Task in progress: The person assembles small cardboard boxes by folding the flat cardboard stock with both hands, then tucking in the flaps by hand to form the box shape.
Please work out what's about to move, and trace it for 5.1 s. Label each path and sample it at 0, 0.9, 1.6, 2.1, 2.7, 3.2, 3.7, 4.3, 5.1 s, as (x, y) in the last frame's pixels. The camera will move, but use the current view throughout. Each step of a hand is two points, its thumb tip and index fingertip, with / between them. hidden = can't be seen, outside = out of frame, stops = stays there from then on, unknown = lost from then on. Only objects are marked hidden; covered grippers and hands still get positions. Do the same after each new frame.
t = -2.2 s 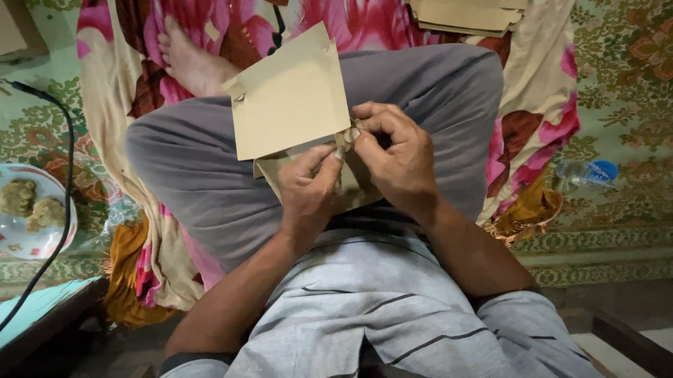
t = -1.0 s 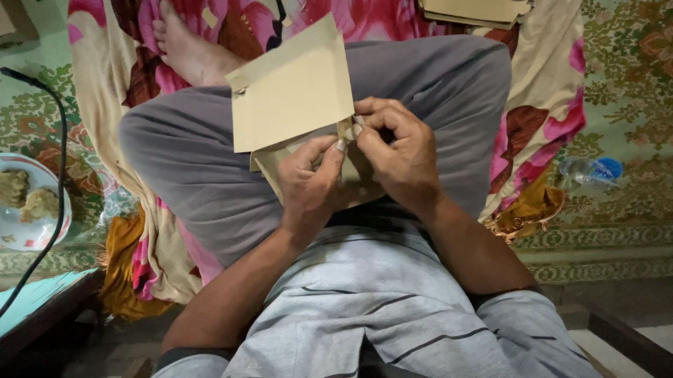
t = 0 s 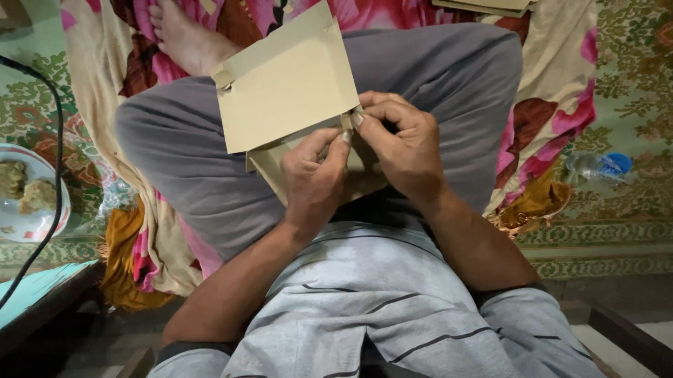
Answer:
tan cardboard box with hinged lid: (298, 126) (293, 126) (291, 123) (291, 121) (291, 119) (309, 115) (312, 109) (313, 105) (312, 99)
left hand: (343, 132)/(351, 131) (345, 131)/(352, 129) (315, 114)/(345, 132) (328, 114)/(334, 128) (336, 121)/(340, 120) (351, 126)/(353, 126) (359, 117)/(362, 122) (352, 113)/(356, 120) (349, 115)/(353, 119)
right hand: (355, 120)/(355, 126) (353, 116)/(351, 118) (352, 111)/(345, 116) (353, 107)/(346, 112) (352, 110)/(347, 115) (374, 119)/(369, 110) (366, 127)/(360, 105) (366, 128)/(355, 106) (365, 118)/(371, 119)

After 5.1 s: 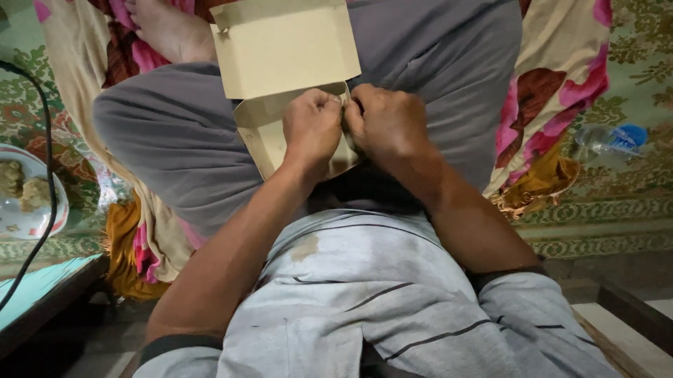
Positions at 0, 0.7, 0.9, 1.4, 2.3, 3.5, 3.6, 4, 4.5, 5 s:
tan cardboard box with hinged lid: (294, 87) (297, 88) (295, 88) (292, 92) (289, 92) (293, 56) (290, 53) (295, 70) (311, 111) (324, 108)
left hand: (334, 102)/(340, 105) (337, 104)/(341, 107) (343, 116)/(349, 105) (179, 126)/(179, 118) (199, 125)/(202, 114) (279, 149)/(221, 96) (280, 140)/(222, 97) (246, 126)/(203, 91) (242, 133)/(233, 102) (269, 147)/(242, 119)
right hand: (352, 105)/(358, 105) (345, 94)/(365, 104) (348, 105)/(363, 103) (345, 98)/(359, 102) (346, 94)/(362, 105) (352, 54)/(361, 79) (355, 54)/(358, 77) (325, 81)/(333, 86) (305, 170)/(306, 160) (330, 109)/(329, 107)

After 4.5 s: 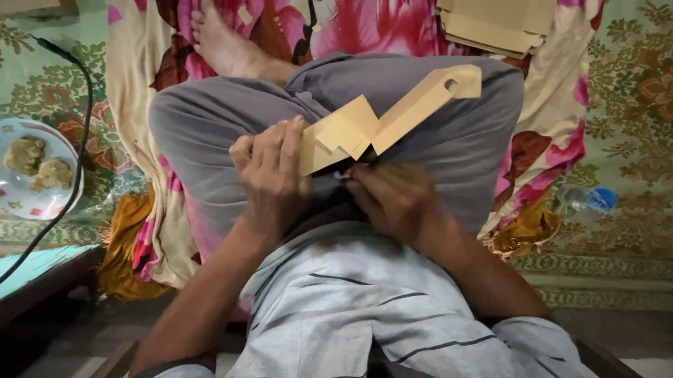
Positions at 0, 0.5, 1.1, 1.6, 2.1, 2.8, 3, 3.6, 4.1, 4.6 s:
tan cardboard box with hinged lid: (366, 132) (383, 130) (379, 108) (355, 118) (354, 123) (353, 119) (353, 118) (356, 119) (356, 115) (348, 116)
left hand: (302, 142)/(304, 114) (322, 158)/(312, 129) (371, 211)/(364, 178) (320, 142)/(327, 127) (316, 140)/(332, 150) (304, 120)/(325, 138) (296, 114)/(323, 136) (311, 119)/(326, 145) (302, 111)/(318, 146) (277, 94)/(299, 115)
right hand: (350, 183)/(350, 174) (389, 132)/(391, 130) (396, 114)/(403, 94) (364, 133)/(373, 123) (344, 159)/(363, 127) (373, 138)/(376, 130) (373, 141)/(368, 132) (374, 137)/(376, 129) (374, 130)/(354, 120) (357, 139)/(339, 137)

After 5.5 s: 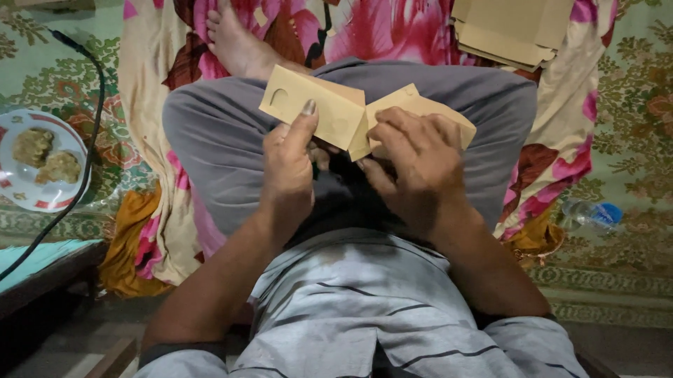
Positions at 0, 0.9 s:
left hand: (310, 103)/(331, 122) (299, 88)/(317, 102)
right hand: (357, 153)/(370, 134) (355, 139)/(351, 134)

